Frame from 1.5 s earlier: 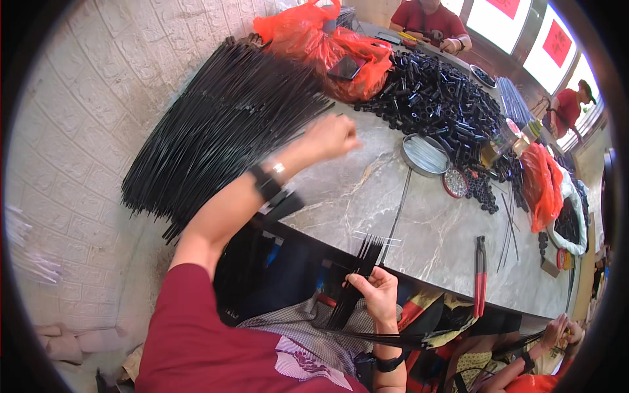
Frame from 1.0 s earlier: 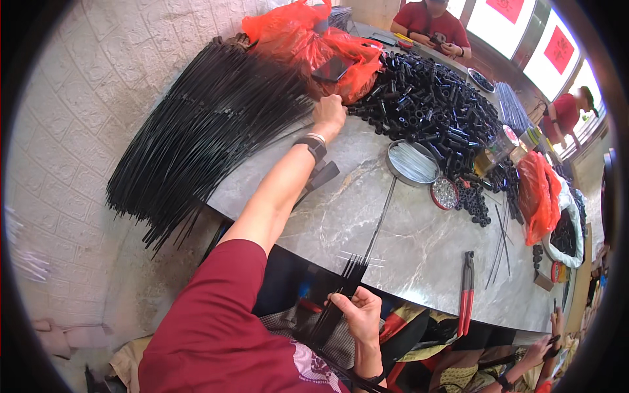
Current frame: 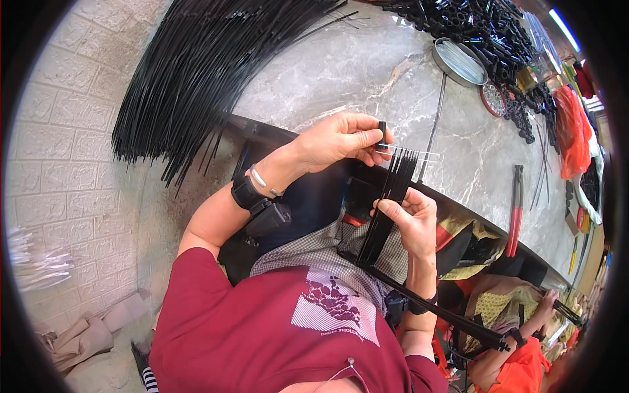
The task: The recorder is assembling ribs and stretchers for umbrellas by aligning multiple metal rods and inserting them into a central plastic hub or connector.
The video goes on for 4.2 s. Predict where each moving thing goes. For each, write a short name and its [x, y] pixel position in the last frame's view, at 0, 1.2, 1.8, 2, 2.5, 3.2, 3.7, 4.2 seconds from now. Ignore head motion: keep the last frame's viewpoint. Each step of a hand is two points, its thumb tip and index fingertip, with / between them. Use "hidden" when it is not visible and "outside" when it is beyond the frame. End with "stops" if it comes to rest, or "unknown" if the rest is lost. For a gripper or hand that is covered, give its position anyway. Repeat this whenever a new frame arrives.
black plastic umbrella hub: [382, 137] [388, 134] [389, 132] [389, 131] [393, 136] [394, 143] stops
left hand: [381, 134]/[390, 142] [387, 133]/[395, 134] [391, 132]/[396, 132] [389, 132]/[398, 133] [390, 136]/[398, 139] [393, 141]/[398, 146] [396, 158]/[403, 149] [394, 161]/[401, 153]

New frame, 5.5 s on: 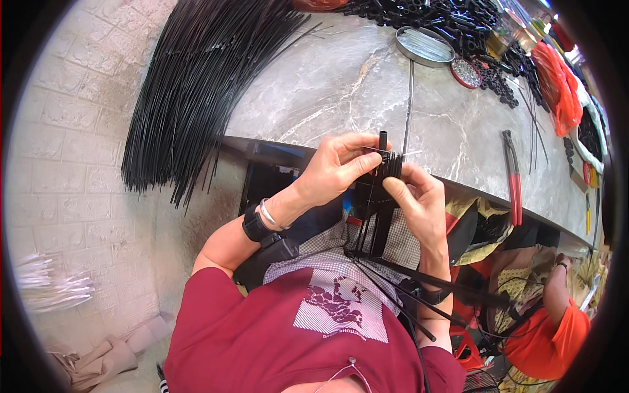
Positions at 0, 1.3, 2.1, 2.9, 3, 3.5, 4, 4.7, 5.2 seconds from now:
bundle of black umbrella ribs threaded on wire: [381, 206] [385, 202] [355, 217] hidden hidden hidden [409, 241] [407, 218] [396, 217]
black plastic umbrella hub: [382, 146] [391, 151] hidden hidden hidden hidden [463, 187] [449, 190] [440, 189]
left hand: [377, 159]/[387, 145] [379, 159]/[394, 143] [411, 159]/[426, 132] [482, 212]/[500, 194] [482, 213]/[499, 197] [488, 208]/[503, 196] [485, 199]/[503, 190] [435, 194]/[448, 178] [430, 172]/[435, 177]
right hand: [382, 186]/[384, 173] [395, 177]/[387, 169] [364, 215]/[376, 207] [401, 225]/[407, 220] [408, 232]/[413, 225] [408, 238]/[413, 228] [434, 211]/[439, 203] [429, 213]/[430, 204] [417, 214]/[423, 212]

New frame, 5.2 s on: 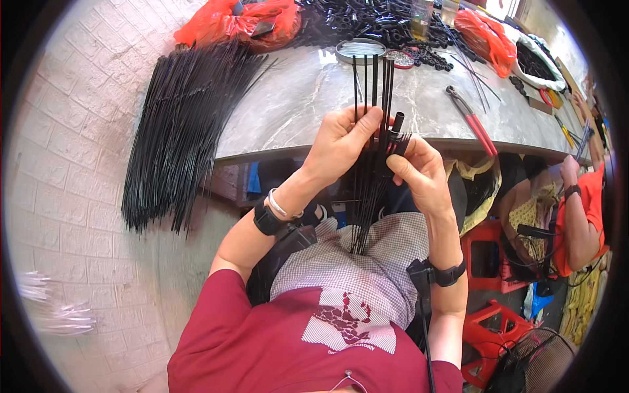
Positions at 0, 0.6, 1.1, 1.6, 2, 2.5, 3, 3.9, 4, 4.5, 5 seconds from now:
bundle of black umbrella ribs threaded on wire: [371, 167] [359, 175] [347, 177] [342, 179] [344, 177] [346, 178] [347, 175] [339, 171] [338, 170] [327, 179] [331, 156]
black plastic umbrella hub: [396, 129] [373, 130] [353, 134] [347, 142] [351, 136] [355, 136] [354, 133] [342, 132] [343, 128] [337, 145] [329, 118]
left hand: [379, 112]/[388, 123] [371, 156]/[372, 125] [354, 160]/[356, 136] [353, 167]/[356, 143] [356, 162]/[359, 128] [356, 157]/[362, 123] [359, 153]/[363, 121] [345, 152]/[354, 130] [344, 146]/[353, 126] [333, 163]/[347, 140] [324, 133]/[337, 115]
right hand: [388, 159]/[394, 158] [368, 161]/[375, 162] [353, 164]/[357, 164] [355, 172]/[352, 165] [358, 167]/[356, 158] [359, 166]/[360, 161] [362, 161]/[359, 154] [352, 158]/[360, 152] [351, 158]/[360, 151] [343, 168]/[357, 162] [341, 174]/[332, 173]

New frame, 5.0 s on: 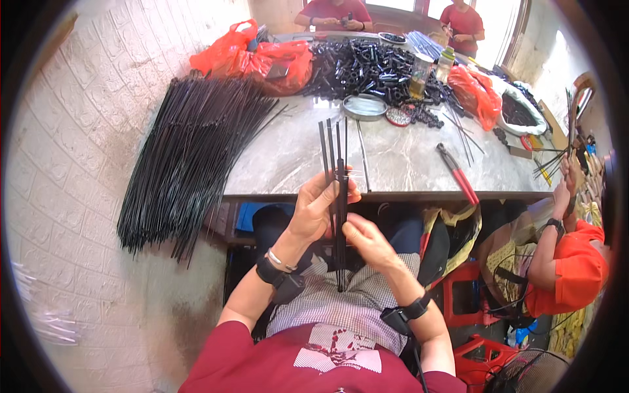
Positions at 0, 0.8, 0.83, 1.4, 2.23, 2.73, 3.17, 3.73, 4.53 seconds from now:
bundle of black umbrella ribs threaded on wire: [338, 204] [361, 167] [371, 170] [357, 173] [331, 172] [345, 168] [333, 174] [329, 180] [350, 186]
black plastic umbrella hub: [341, 171] [353, 170] [354, 170] [364, 169] [331, 169] [347, 169] [335, 168] [333, 180] [353, 185]
red-handled pincers: [458, 173] [458, 173] [458, 173] [458, 173] [458, 173] [455, 171] [387, 218] [386, 221] [390, 231]
left hand: [337, 184]/[348, 168] [369, 116]/[353, 128] [382, 138]/[364, 150] [357, 178]/[372, 150] [314, 157]/[343, 140] [355, 170]/[357, 169] [319, 164]/[353, 163] [316, 179]/[354, 172] [340, 185]/[371, 175]
right hand: [345, 221]/[335, 219] [397, 190]/[390, 183] [401, 191]/[395, 184] [366, 200]/[368, 169] [358, 202]/[360, 197] [456, 177]/[460, 172] [405, 232]/[387, 224] [405, 230]/[385, 238] [399, 252]/[397, 233]

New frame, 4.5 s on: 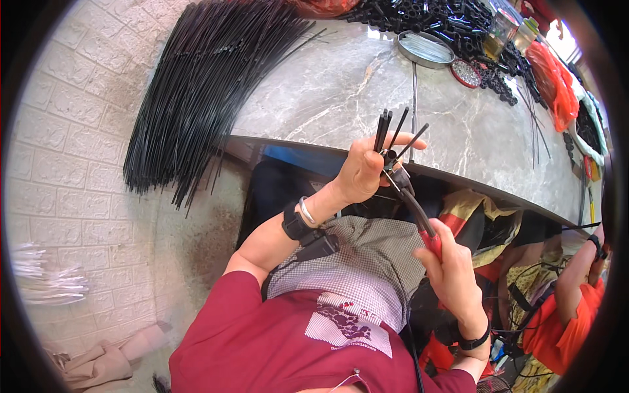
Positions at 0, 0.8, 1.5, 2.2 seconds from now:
left hand: [369, 161]/[418, 145] [373, 156]/[417, 146] [374, 160]/[411, 169] [376, 153]/[407, 169]
right hand: [424, 250]/[430, 226] [422, 258]/[418, 246] [424, 237]/[430, 206] [427, 257]/[417, 246]

